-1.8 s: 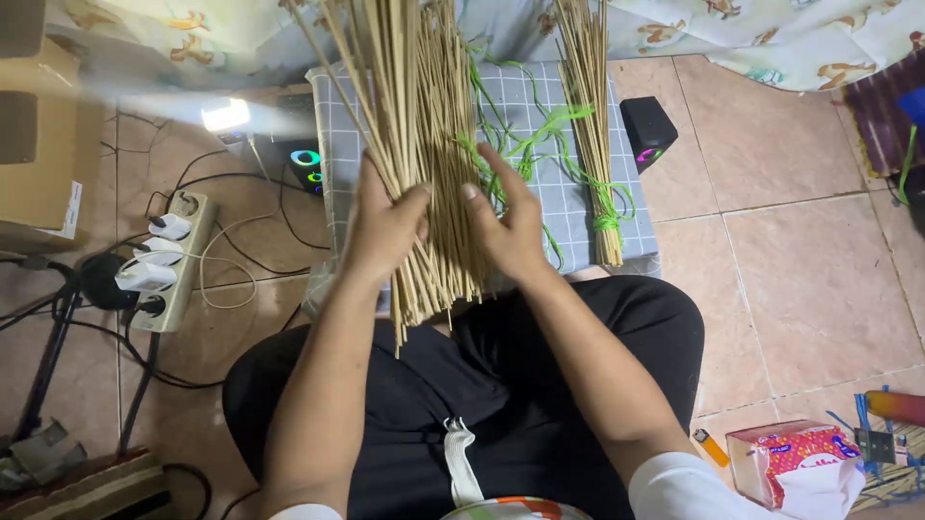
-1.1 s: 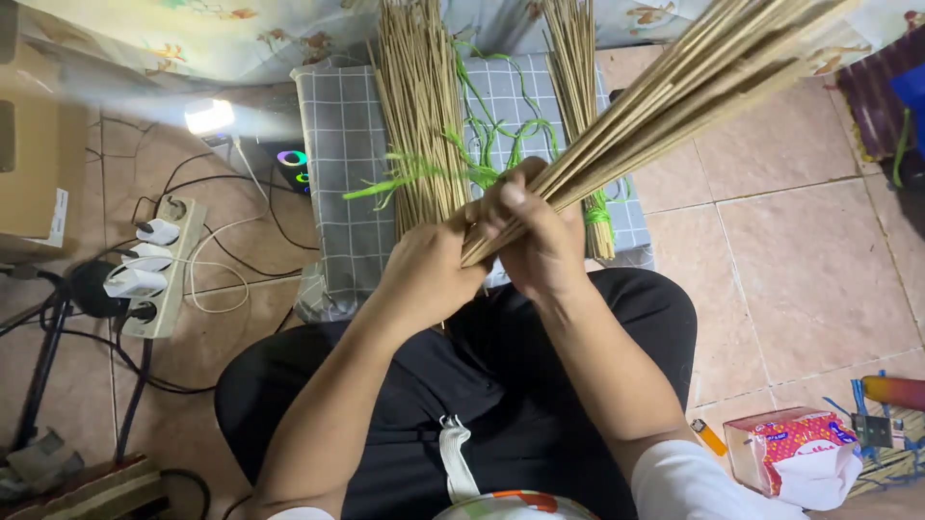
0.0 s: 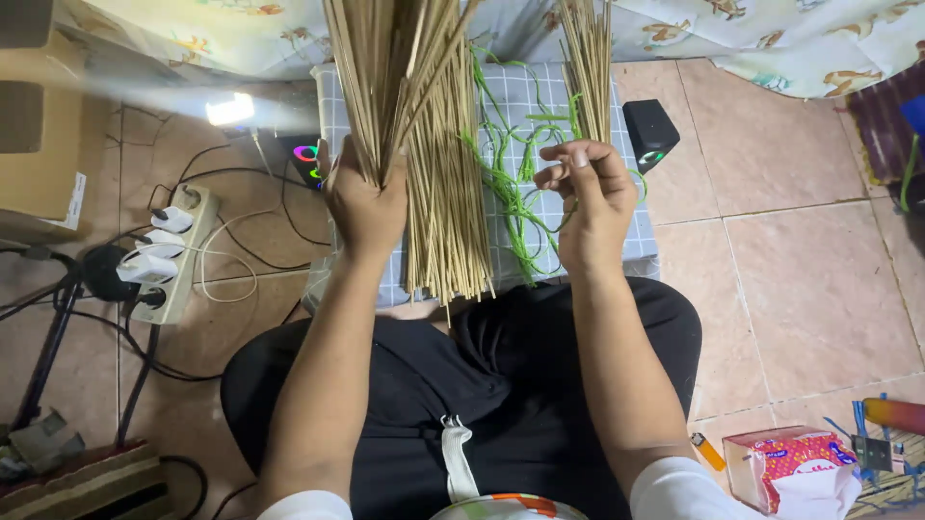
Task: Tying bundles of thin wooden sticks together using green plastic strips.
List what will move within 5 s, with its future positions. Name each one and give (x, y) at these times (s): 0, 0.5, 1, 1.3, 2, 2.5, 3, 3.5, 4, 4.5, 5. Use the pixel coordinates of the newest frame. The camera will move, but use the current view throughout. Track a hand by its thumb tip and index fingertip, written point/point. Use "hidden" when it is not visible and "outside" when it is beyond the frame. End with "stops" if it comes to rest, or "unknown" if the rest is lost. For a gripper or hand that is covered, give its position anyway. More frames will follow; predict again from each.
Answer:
bundle of thin wooden sticks: (382, 94) (363, 94) (368, 92) (385, 90) (364, 91) (410, 109) (366, 109) (301, 115) (329, 117) (354, 97) (357, 93)
green plastic strip: (561, 123) (632, 112) (536, 160) (509, 164) (531, 159) (512, 175) (505, 155) (501, 168) (469, 161) (570, 104) (517, 152)
left hand: (403, 150)/(380, 143) (401, 141)/(388, 141) (399, 140)/(386, 134) (407, 141)/(394, 135) (404, 140)/(397, 140) (457, 164)/(449, 167) (435, 155)/(439, 157) (397, 148)/(408, 134) (441, 177)/(445, 167) (398, 139)/(397, 148) (399, 138)/(394, 133)
right hand: (581, 150)/(568, 151) (593, 149)/(582, 156) (503, 196)/(507, 201) (473, 219)/(490, 215) (508, 203)/(501, 182) (480, 227)/(475, 208) (454, 233)/(453, 219) (490, 210)/(466, 209) (481, 207)/(454, 227) (532, 193)/(517, 182) (494, 219)/(497, 216)

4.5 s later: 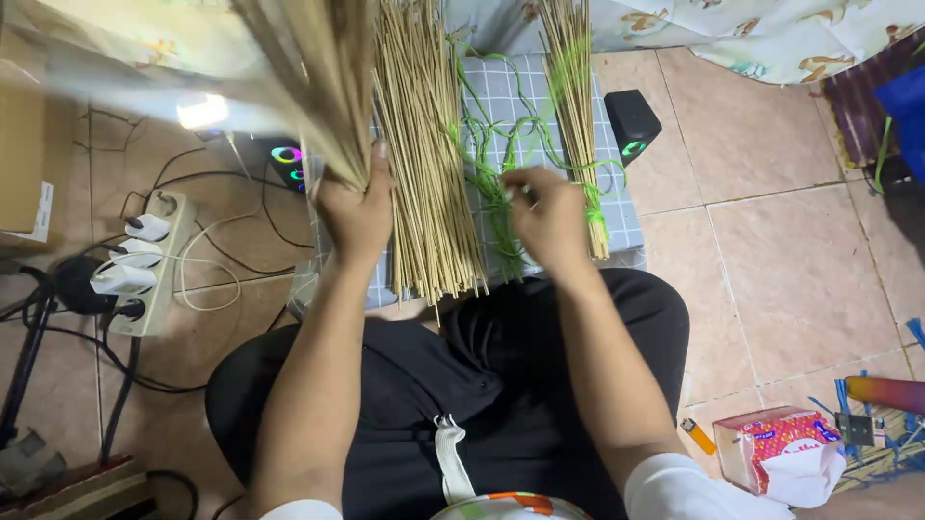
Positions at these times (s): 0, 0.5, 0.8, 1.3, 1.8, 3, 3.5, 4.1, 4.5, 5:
bundle of thin wooden sticks: (330, 101) (333, 97) (301, 94) (344, 101) (218, 100) (338, 65) (350, 78) (337, 138) (389, 143) (298, 270)
green plastic strip: (549, 101) (500, 151) (491, 149) (495, 147) (538, 94) (629, 60) (594, 81) (507, 192) (528, 203) (547, 208)
left hand: (377, 143)/(376, 151) (378, 141)/(374, 137) (385, 151)/(386, 149) (440, 171)/(445, 171) (349, 144)/(346, 132) (371, 141)/(362, 144) (373, 148)/(374, 147) (457, 197)/(461, 201) (543, 243)/(446, 155) (483, 278)/(475, 278)
right hand: (515, 192)/(500, 181) (479, 219)/(482, 216) (481, 206)/(478, 200) (441, 211)/(442, 213) (586, 148)/(590, 115) (583, 150)/(585, 116) (578, 151)/(566, 139) (465, 323)/(460, 278) (510, 280)/(517, 260) (538, 316)/(541, 262)

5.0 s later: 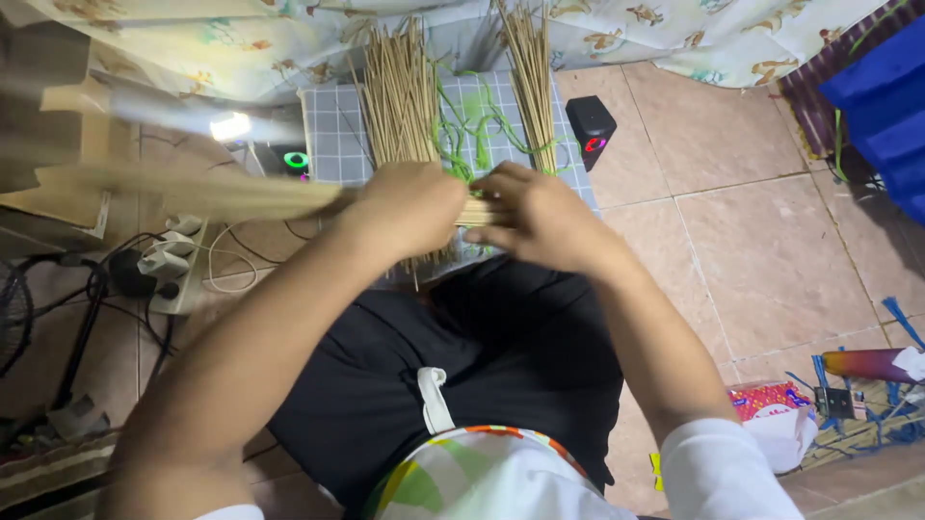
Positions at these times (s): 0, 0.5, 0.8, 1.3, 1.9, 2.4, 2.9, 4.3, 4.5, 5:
bundle of thin wooden sticks: (275, 199) (292, 259) (279, 274) (226, 197) (231, 216) (235, 228) (244, 239) (255, 284) (233, 280) (267, 291)
green plastic strip: (473, 144) (456, 124) (422, 158) (495, 183) (484, 236) (491, 252) (498, 247) (504, 289) (485, 234) (505, 285)
left hand: (436, 222)/(429, 222) (462, 256)/(461, 216) (463, 236)/(452, 224) (409, 180)/(407, 196) (418, 208)/(420, 230) (430, 213)/(431, 229) (438, 209)/(436, 227) (443, 250)/(444, 266) (412, 214)/(413, 232) (475, 264)/(452, 262)
right hand: (473, 238)/(476, 195) (497, 198)/(500, 192) (476, 219)/(472, 220) (496, 234)/(492, 240) (505, 245)/(508, 249) (485, 316)/(493, 320) (480, 320)/(492, 330) (481, 205)/(485, 214) (459, 256)/(455, 268) (485, 213)/(491, 226)

